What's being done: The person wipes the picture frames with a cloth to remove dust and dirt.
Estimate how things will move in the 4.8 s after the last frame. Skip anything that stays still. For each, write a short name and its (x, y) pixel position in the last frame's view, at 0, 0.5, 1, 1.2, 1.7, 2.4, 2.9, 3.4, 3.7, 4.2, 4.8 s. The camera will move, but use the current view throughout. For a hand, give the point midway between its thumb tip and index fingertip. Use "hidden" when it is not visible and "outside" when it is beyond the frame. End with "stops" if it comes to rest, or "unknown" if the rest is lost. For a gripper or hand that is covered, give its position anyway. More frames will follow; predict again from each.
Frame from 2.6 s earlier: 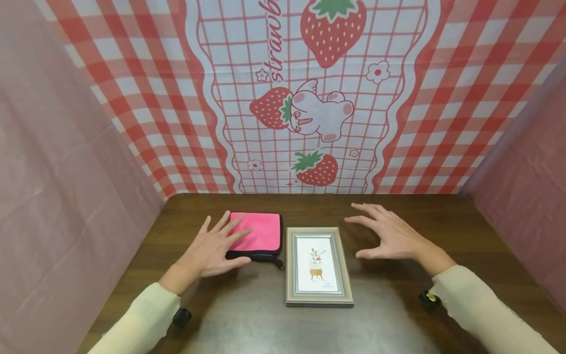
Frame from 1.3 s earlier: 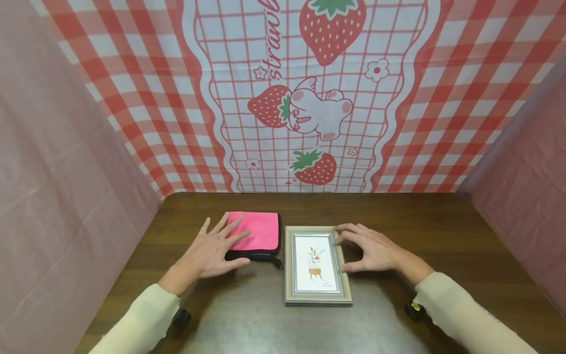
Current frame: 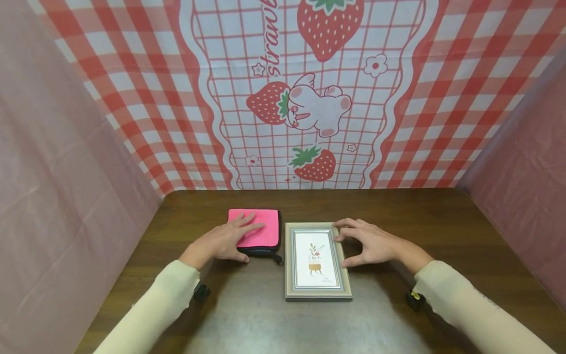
pink cloth with black trim: (254, 230) (254, 228) (253, 227) (254, 224) (269, 222) (275, 232) (275, 232) (277, 249) (276, 261) (276, 278) (278, 272)
left hand: (262, 241) (263, 235) (259, 230) (259, 225) (272, 222) (287, 239) (287, 240) (287, 258) (286, 271) (284, 289) (285, 283)

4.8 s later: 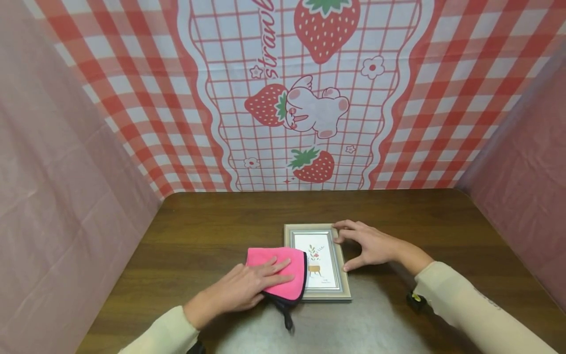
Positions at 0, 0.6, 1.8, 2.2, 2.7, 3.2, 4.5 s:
pink cloth with black trim: (277, 273) (278, 254) (279, 249) (279, 261) (279, 279) (279, 277) (280, 239)
left hand: (284, 284) (287, 261) (288, 257) (287, 270) (287, 288) (287, 286) (291, 247)

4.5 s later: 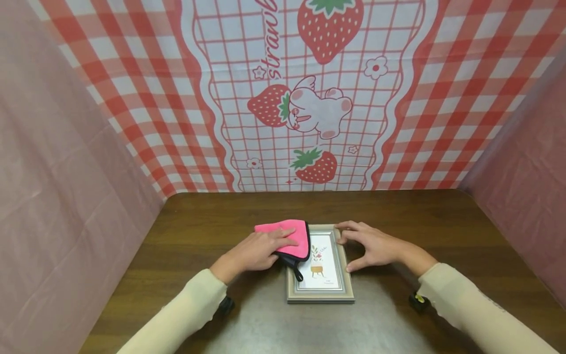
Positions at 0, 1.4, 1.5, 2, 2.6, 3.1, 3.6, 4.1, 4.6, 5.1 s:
pink cloth with black trim: (282, 240) (272, 234) (274, 235) (277, 236) (278, 238) (280, 249) (281, 262) (281, 274) (282, 279) (283, 273)
left hand: (293, 247) (282, 225) (284, 226) (288, 224) (289, 226) (289, 241) (289, 255) (290, 267) (291, 271) (290, 264)

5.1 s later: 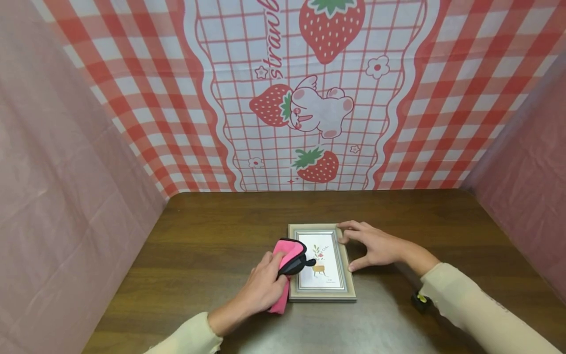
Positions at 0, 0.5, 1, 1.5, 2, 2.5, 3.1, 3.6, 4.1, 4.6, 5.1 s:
pink cloth with black trim: (285, 272) (285, 256) (284, 246) (282, 240) (282, 241) (284, 248) (283, 261) (283, 277) (283, 277) (284, 268) (284, 251)
left hand: (292, 263) (293, 248) (293, 236) (294, 231) (293, 231) (292, 237) (291, 253) (290, 267) (290, 267) (293, 263) (294, 241)

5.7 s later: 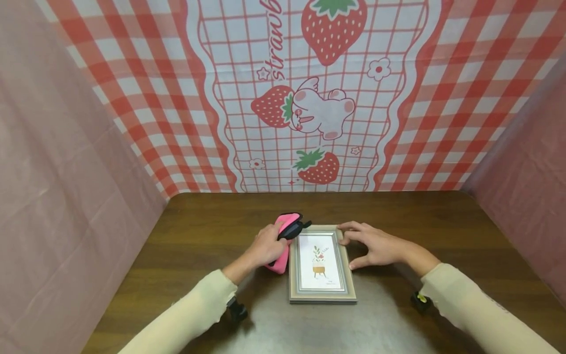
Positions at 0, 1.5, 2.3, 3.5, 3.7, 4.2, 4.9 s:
pink cloth with black trim: (282, 241) (287, 269) (290, 283) (298, 289) (303, 290) (315, 293) (326, 294)
left hand: (292, 229) (292, 273) (295, 298) (307, 307) (313, 310) (333, 312) (348, 314)

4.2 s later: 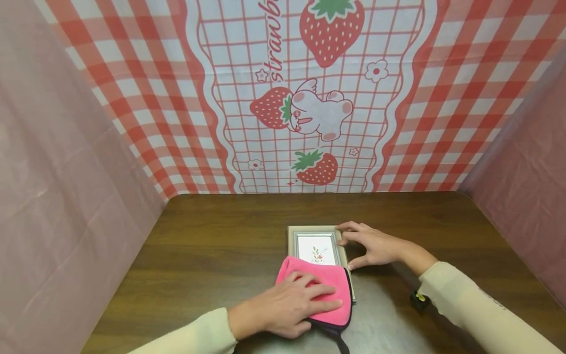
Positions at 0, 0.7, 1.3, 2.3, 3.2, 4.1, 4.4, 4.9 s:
pink cloth with black trim: (314, 293) (325, 294) (320, 293) (296, 293) (305, 292) (323, 293) (321, 292) (308, 294)
left hand: (332, 312) (347, 314) (341, 313) (307, 310) (318, 306) (343, 309) (341, 309) (324, 311)

